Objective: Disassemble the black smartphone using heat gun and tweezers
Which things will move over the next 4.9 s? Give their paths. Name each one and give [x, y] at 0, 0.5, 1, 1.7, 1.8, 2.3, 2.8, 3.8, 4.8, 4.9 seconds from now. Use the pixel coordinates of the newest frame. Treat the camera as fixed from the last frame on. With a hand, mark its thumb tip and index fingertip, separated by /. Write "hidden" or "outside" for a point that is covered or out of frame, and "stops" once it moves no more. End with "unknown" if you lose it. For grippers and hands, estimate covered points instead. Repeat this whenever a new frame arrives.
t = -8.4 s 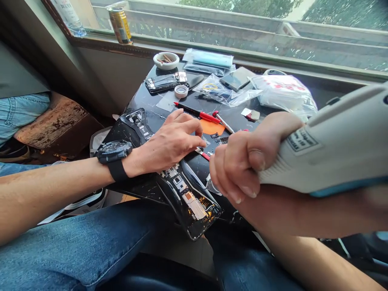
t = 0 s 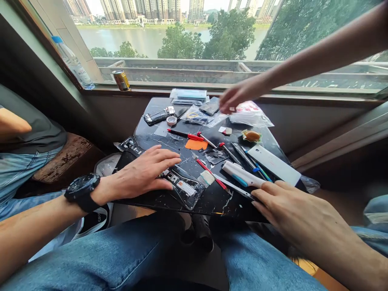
long metal tweezers: [235, 188] [241, 191] [250, 204] [238, 221] [235, 228] [230, 229] [238, 219] [222, 193] [217, 190] [217, 189]
opened black smartphone: [181, 185] [177, 186] [180, 192] [181, 196] [181, 196] [184, 197] [184, 200] [177, 192] [179, 196] [179, 197]
small white sticker: [187, 188] [187, 188] [187, 188] [187, 188] [187, 188] [187, 188] [189, 191] hidden [182, 164] [182, 164]
left hand: [173, 185]/[182, 162] [168, 197]/[178, 164] [170, 206]/[180, 172] [176, 213]/[183, 176] [175, 213]/[183, 176] [182, 203]/[190, 187] [184, 186]/[191, 188] [181, 157]/[178, 160] [177, 208]/[185, 182] [177, 208]/[186, 182]
right hand: [255, 199]/[256, 205] [266, 203]/[250, 193] [235, 203]/[237, 200] [212, 213]/[209, 209] [211, 215]/[206, 210] [211, 221]/[205, 211] [223, 213]/[217, 203] [203, 182]/[198, 190] stops

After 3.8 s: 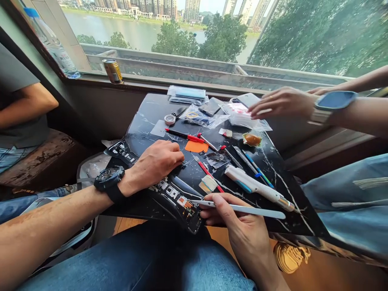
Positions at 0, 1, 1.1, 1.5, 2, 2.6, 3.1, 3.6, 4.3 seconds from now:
long metal tweezers: [239, 209] [236, 204] [235, 202] [232, 203] [232, 203] [236, 233] [237, 239] [237, 237] [234, 244]
opened black smartphone: [177, 200] [181, 206] stops
left hand: [182, 160]/[178, 164] [180, 221]/[188, 189] [179, 221]/[188, 190] [179, 221]/[188, 189] [178, 220]/[187, 184] [179, 210]/[182, 189] stops
right hand: [212, 192]/[203, 199] [209, 191]/[204, 198] [210, 189]/[204, 197] [211, 190]/[205, 196] [212, 190]/[204, 196] [207, 216]/[198, 207] [209, 216]/[197, 211] [210, 219]/[200, 211] [204, 219]/[196, 214]

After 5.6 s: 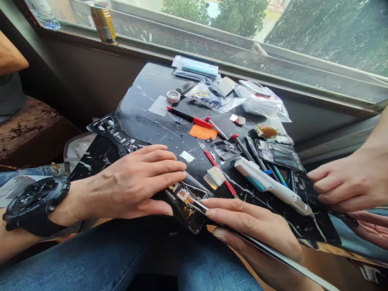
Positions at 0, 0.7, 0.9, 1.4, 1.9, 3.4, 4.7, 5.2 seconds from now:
long metal tweezers: [264, 247] [210, 223] [210, 221] [227, 234] [225, 230] [204, 213] [187, 234] [191, 230]
opened black smartphone: [184, 200] [181, 196] [180, 196] [180, 196] [181, 195] [178, 195] [168, 189] [168, 192]
small silver metal bracket: [182, 194] [182, 194] [182, 194] [182, 194] [182, 194] [182, 194] [182, 194] [171, 185]
left hand: [174, 211]/[185, 176] [164, 214]/[179, 169] [164, 215]/[179, 169] [163, 213]/[180, 161] [163, 209]/[179, 159] [163, 212]/[180, 161] [162, 210]/[178, 162] [160, 211]/[177, 167]
right hand: [217, 224]/[205, 218] [224, 238]/[201, 233] [225, 235]/[203, 229] [224, 229]/[202, 226] [222, 227]/[199, 222] [224, 229]/[202, 221] [186, 197]/[189, 206] [186, 191]/[189, 199]

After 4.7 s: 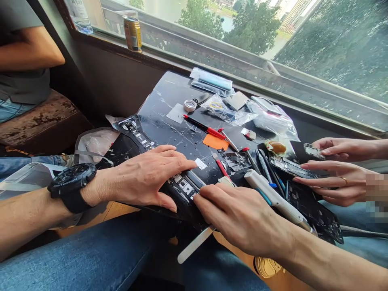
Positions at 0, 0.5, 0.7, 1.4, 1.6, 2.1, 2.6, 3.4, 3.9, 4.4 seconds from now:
long metal tweezers: [203, 237] [206, 234] [205, 240] [246, 237] [260, 188] [228, 125] [225, 134] [287, 163] [283, 179] [255, 207]
opened black smartphone: [185, 192] [185, 195] [184, 195] [192, 199] [194, 197] [194, 197] [194, 197] [196, 194] [194, 197] [190, 198]
small silver metal bracket: [187, 188] [188, 189] [188, 188] [200, 188] [204, 174] [197, 146] [199, 143] [197, 154] stops
left hand: [178, 212]/[196, 168] [176, 212]/[196, 173] [176, 214]/[195, 174] [178, 211]/[198, 165] [194, 185]/[202, 164] [201, 142]/[190, 152] [190, 138]/[194, 127] [162, 201]/[187, 149] [164, 200]/[182, 158] [163, 198]/[181, 156]
right hand: [204, 202]/[204, 211] [203, 196]/[202, 204] [202, 196]/[208, 215] [227, 197]/[219, 199] [231, 181]/[224, 185] [204, 145]/[218, 157] [208, 150]/[212, 157] [280, 140]/[252, 157] [226, 170]/[223, 173] [208, 188]/[197, 181]

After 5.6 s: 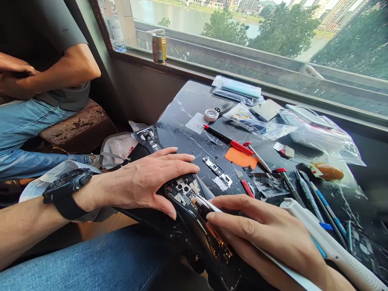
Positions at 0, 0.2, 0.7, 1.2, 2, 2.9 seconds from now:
long metal tweezers: [258, 247] [257, 247] [212, 220] [211, 224] [243, 258] [241, 258]
right hand: [225, 215]/[207, 211] [229, 226]/[206, 222] [226, 238]/[204, 233] [230, 244]/[206, 236] [221, 238]/[206, 230] [222, 240]/[204, 233]

